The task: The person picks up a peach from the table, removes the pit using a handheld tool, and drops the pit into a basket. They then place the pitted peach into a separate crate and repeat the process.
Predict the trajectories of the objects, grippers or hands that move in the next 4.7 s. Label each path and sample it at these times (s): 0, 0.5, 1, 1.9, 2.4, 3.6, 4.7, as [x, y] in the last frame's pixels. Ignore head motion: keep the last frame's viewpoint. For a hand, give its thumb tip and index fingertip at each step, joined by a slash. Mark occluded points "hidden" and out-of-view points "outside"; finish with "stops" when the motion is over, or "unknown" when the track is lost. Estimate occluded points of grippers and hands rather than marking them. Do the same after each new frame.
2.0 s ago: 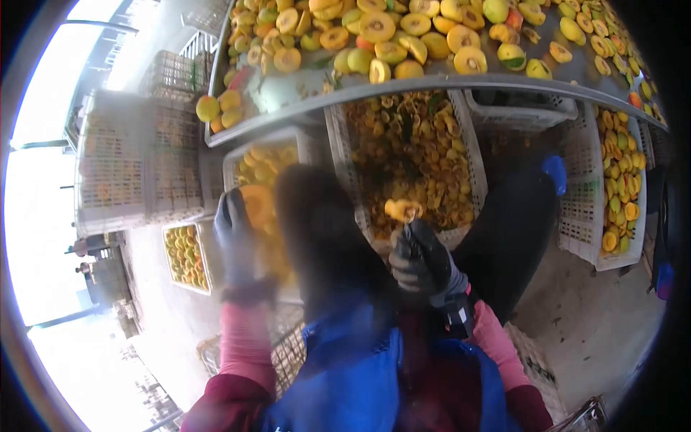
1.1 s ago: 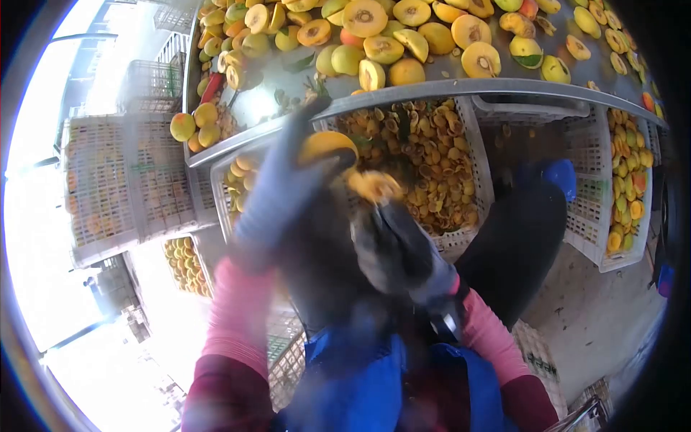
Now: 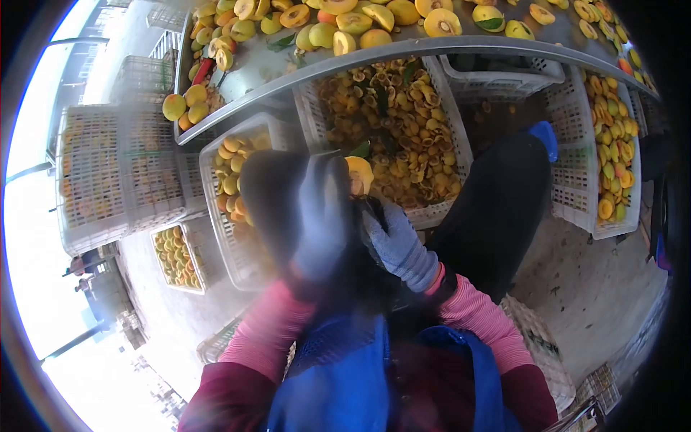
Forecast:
metal pitting tool: [362, 199] [361, 200] [363, 204] [385, 193] [384, 174] [400, 182] [371, 211]
yellow peach half: [356, 176] [351, 177] [367, 188] [330, 193] hidden hidden hidden
yellow peach half: [354, 23] [354, 23] [354, 23] [354, 23] [354, 23] [361, 174] [366, 191]
brown peach pit: [355, 184] hidden hidden [383, 180] [380, 168] [396, 167] hidden
left hand: [343, 172]/[341, 164] [356, 173]/[361, 156] [357, 179]/[367, 164] [342, 199]/[315, 166] [218, 140]/[216, 136] [353, 166]/[352, 150] [350, 182]/[354, 171]
right hand: [357, 215]/[356, 196] [368, 204]/[360, 229] [366, 210]/[357, 244] [399, 189]/[388, 219] [389, 182]/[378, 206] [397, 173]/[381, 193] [368, 225]/[371, 205]

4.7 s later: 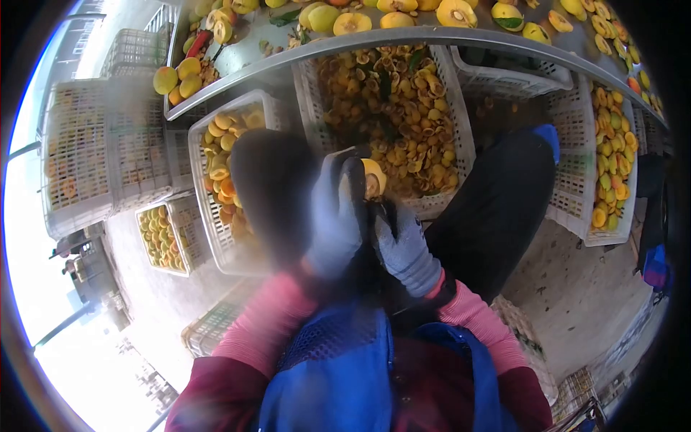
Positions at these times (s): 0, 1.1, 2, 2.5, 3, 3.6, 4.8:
metal pitting tool: [374, 201] [382, 206] hidden hidden hidden [490, 151] [385, 200]
yellow peach half: [370, 179] [386, 184] hidden hidden hidden hidden hidden
yellow-green peach half: [537, 35] [537, 35] [537, 35] [526, 38] [420, 10] outside [390, 179]
left hand: [355, 169]/[360, 157] [381, 180]/[387, 164] [382, 27]/[375, 2] [517, 29]/[539, 31] [412, 19]/outside [461, 21]/outside [382, 165]/[389, 151]
right hand: [370, 216]/[373, 195] [393, 201]/[389, 234] [395, 183]/[381, 202] [404, 185]/[396, 178] [407, 193]/[397, 189] [482, 178]/[457, 187] [392, 211]/[368, 238]

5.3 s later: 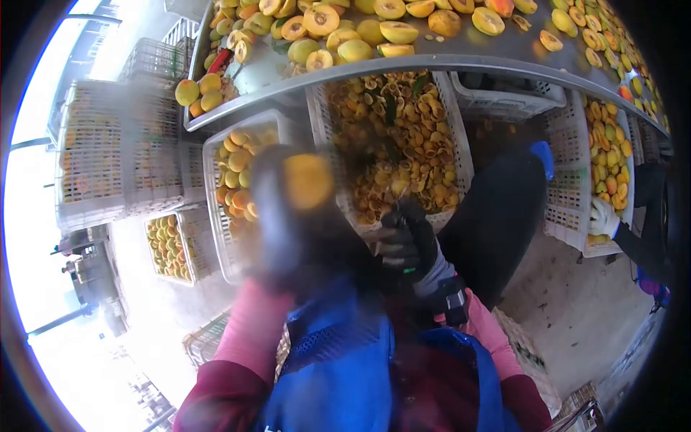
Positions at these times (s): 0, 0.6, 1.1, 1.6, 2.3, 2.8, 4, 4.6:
metal pitting tool: [399, 194] [402, 174] [388, 151] [381, 193] [385, 203] [388, 202] [393, 184] [402, 160]
yellow peach half: [318, 62] [323, 49] [381, 113] [386, 168] [390, 180] [393, 180] hidden hidden
left hand: [308, 180]/[292, 155] [325, 60]/[316, 36] [367, 112]/[366, 104] [376, 152]/[386, 146] [383, 164]/[391, 157] [383, 172]/[388, 157] [221, 165]/[204, 160] [306, 48]/[302, 27]
right hand: [408, 199]/[397, 220] [406, 183]/[391, 202] [394, 176]/[385, 163] [375, 207]/[379, 192] [381, 216]/[379, 203] [382, 217]/[382, 202] [401, 190]/[388, 214] [406, 170]/[395, 189]

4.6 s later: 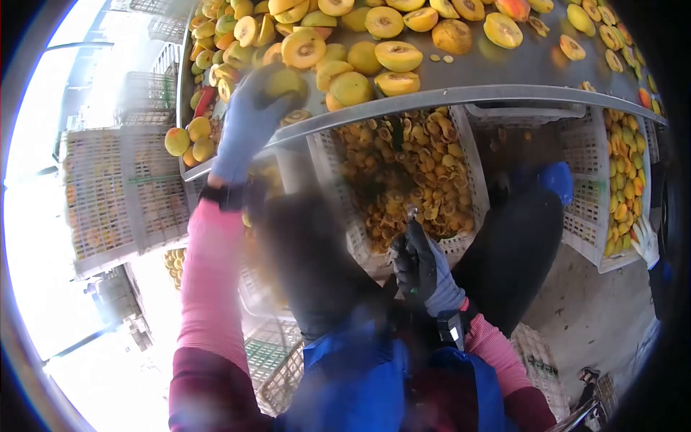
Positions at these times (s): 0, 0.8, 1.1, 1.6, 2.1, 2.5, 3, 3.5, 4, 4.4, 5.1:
metal pitting tool: [411, 216] [380, 261] [390, 286] [387, 248] [400, 218] [394, 218] [390, 261] [392, 264] [390, 284] [406, 263] [400, 225]
greenish peach half: [286, 86] [382, 246] [393, 262] hidden hidden hidden hidden hidden hidden hidden hidden
greenish peach half: [333, 55] [333, 55] [333, 55] [333, 55] [292, 82] [379, 216] [395, 249] [399, 253] [396, 263] [349, 257] hidden
brown peach pit: hidden hidden hidden hidden hidden [381, 217] hidden hidden hidden [404, 251] [399, 218]
left hand: [288, 97]/[280, 68] [374, 241]/[385, 226] [382, 250]/[398, 252] [223, 223]/[213, 215] [300, 94]/[280, 71] [348, 201]/[372, 171] [383, 243]/[382, 223] [388, 241]/[394, 226] [392, 260]/[396, 243] [336, 259]/[320, 235] [334, 77]/[330, 51]
right hand: [416, 228]/[404, 248] [377, 281]/[375, 264] [396, 281]/[384, 314] [397, 251]/[388, 283] [409, 225]/[395, 247] [394, 249]/[394, 231] [385, 284]/[387, 259] [396, 271]/[382, 277] [402, 275]/[392, 308] [419, 257]/[407, 290] [406, 232]/[391, 261]

